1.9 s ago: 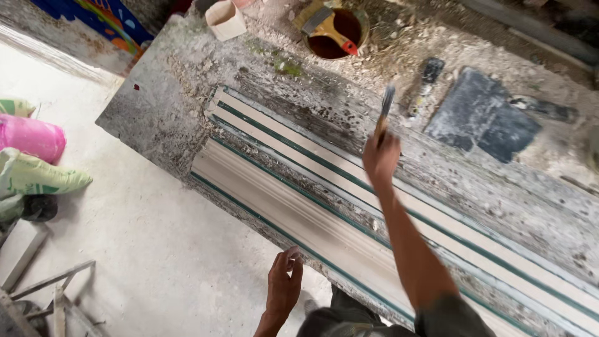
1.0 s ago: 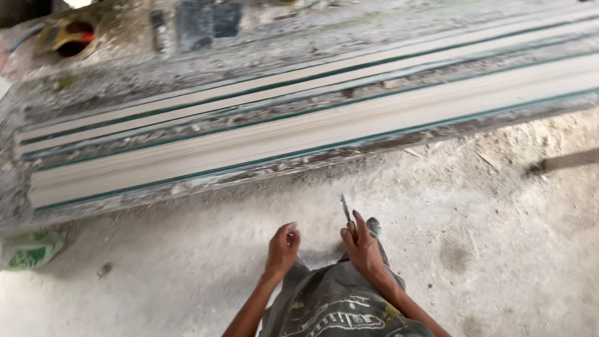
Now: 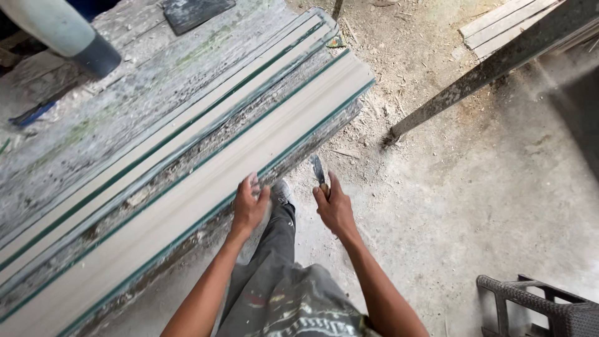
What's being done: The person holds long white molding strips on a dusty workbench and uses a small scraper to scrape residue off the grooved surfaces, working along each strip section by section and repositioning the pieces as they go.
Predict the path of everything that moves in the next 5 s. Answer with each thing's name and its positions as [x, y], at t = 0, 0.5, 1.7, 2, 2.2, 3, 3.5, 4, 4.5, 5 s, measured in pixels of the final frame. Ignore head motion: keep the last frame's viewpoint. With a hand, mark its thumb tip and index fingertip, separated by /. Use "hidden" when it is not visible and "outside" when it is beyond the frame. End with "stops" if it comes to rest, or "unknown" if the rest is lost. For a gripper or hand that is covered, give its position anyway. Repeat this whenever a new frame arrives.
small scraper with red-tipped handle: [323, 183] [327, 95] [346, 64] [335, 47] [334, 41] [333, 31] [358, 57] [347, 73] [349, 59] [350, 59]
left hand: [268, 187]/[255, 170] [295, 89]/[275, 70] [309, 96]/[279, 70] [310, 94]/[281, 69] stops
right hand: [318, 191]/[331, 176] [322, 89]/[324, 77] [333, 53]/[327, 47] [329, 48]/[325, 47] [328, 40]/[324, 39] [326, 31]/[325, 37] [353, 55]/[350, 53] [336, 57]/[336, 56] [338, 54]/[333, 49] [335, 47]/[331, 44]

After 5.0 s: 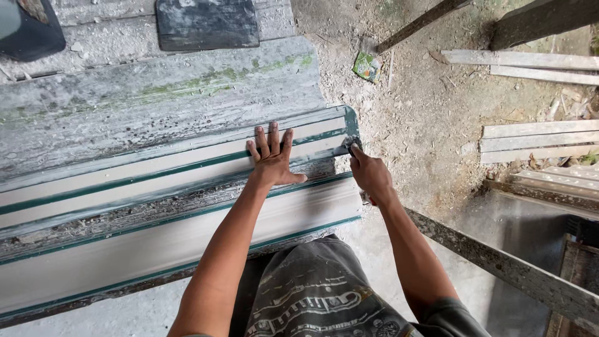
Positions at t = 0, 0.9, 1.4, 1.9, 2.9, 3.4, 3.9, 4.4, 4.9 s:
small scraper with red-tipped handle: [360, 167] [368, 139] [396, 150] [354, 156] [356, 91] [328, 95] [313, 93] [315, 92] [306, 91]
left hand: [305, 181]/[289, 130] [301, 179]/[286, 128] [299, 175]/[281, 129] [298, 170]/[280, 123] [259, 148]/[210, 123] [260, 147]/[210, 120] [259, 147]/[210, 119] [260, 145]/[211, 117] [262, 142]/[211, 116]
right hand: [353, 146]/[352, 134] [362, 126]/[357, 117] [381, 142]/[373, 134] [349, 155]/[350, 148] [337, 101]/[318, 99] [321, 109]/[310, 102] [306, 108]/[296, 100] [306, 108]/[296, 99] [296, 107]/[287, 98]

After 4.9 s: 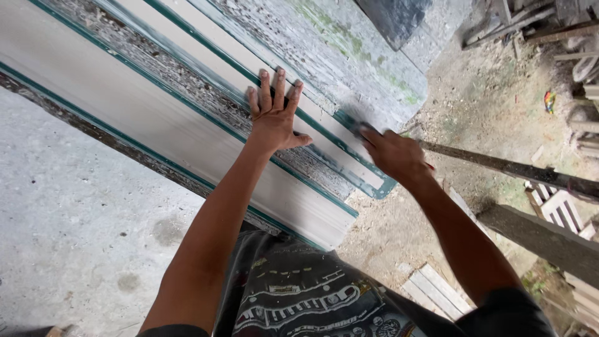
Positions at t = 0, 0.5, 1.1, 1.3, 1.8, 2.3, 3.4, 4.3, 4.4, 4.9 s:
small scraper with red-tipped handle: [382, 141] [377, 138] [353, 115] [302, 67] [296, 53] [294, 65] [289, 57] [291, 68] [295, 70] [227, 9]
left hand: [310, 141]/[297, 81] [284, 103]/[235, 36] [286, 111]/[242, 44] [286, 109]/[244, 43] [248, 71]/[186, 2] [252, 76]/[189, 6] [251, 70]/[185, 2] outside [159, 3]/outside [152, 13]/outside
right hand: [364, 145]/[362, 130] [355, 136]/[357, 123] [331, 116]/[332, 102] [280, 68]/[281, 56] [271, 54]/[273, 43] [268, 63]/[274, 53] [251, 50]/[255, 35] [264, 60]/[275, 52] [274, 69]/[285, 60] [198, 8]/outside

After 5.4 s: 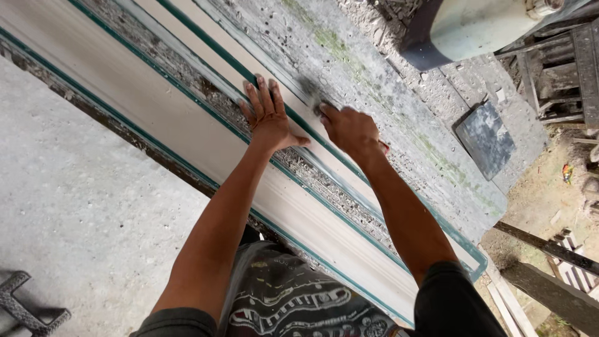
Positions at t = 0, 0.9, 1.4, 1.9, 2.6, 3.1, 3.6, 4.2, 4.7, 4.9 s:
small scraper with red-tipped handle: [343, 123] [345, 125] [352, 132] [344, 126] [309, 94] [313, 97] [321, 103] [277, 53] [261, 46] [234, 19]
left hand: [309, 142]/[269, 80] [311, 142]/[269, 80] [312, 143]/[273, 84] [254, 72]/[198, 13] [246, 84]/[194, 15] [248, 82]/[197, 16] [251, 81]/[199, 14] [251, 74]/[195, 4] [249, 75]/[193, 3] [245, 75]/[191, 2]
right hand: [326, 123]/[327, 110] [320, 122]/[322, 109] [330, 129]/[331, 115] [321, 119]/[326, 108] [287, 91]/[292, 81] [291, 98]/[296, 87] [300, 103]/[305, 92] [248, 49]/[254, 40] [234, 44]/[238, 33] [202, 14]/[208, 4]

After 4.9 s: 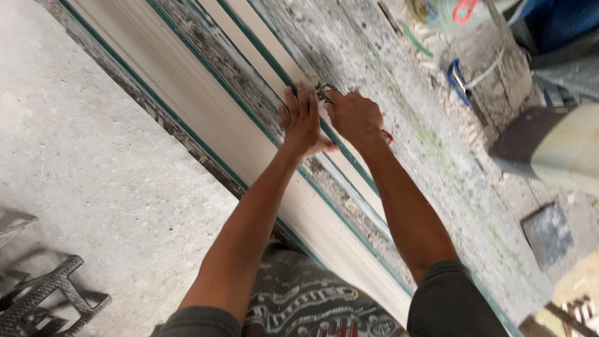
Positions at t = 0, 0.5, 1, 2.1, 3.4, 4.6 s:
small scraper with red-tipped handle: [348, 110] [351, 120] [358, 132] [323, 87] [290, 46] [280, 36]
left hand: [341, 150]/[308, 83] [347, 153]/[316, 95] [272, 51]/outside [271, 65]/outside outside outside
right hand: [323, 104]/[325, 91] [329, 108]/[332, 100] [337, 122]/[344, 113] [297, 77]/[304, 69] [264, 39]/[276, 32] [254, 24]/[268, 20]

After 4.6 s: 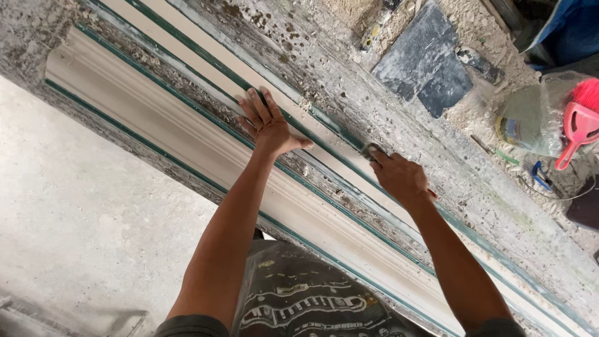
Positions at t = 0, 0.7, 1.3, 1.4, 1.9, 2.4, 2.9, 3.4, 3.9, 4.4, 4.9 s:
small scraper with red-tipped handle: [393, 168] [391, 175] [368, 155] [338, 130] [343, 129] [343, 124] [333, 118] [325, 118] [315, 112] [315, 105] [324, 120]
left hand: [312, 145]/[260, 91] [323, 158]/[277, 107] [251, 93]/[184, 39] [249, 91]/[184, 37] [253, 89]/[187, 34] [262, 81]/[207, 25] [261, 94]/[210, 28] [260, 98]/[209, 33] stops
right hand: [371, 164]/[373, 151] [368, 165]/[372, 156] [357, 158]/[341, 138] [322, 131]/[320, 115] [319, 126]/[310, 114] [319, 122]/[317, 108] [318, 120]/[318, 105] [312, 118]/[311, 106] [298, 110]/[298, 96] [287, 99]/[287, 86] [299, 112]/[301, 97]

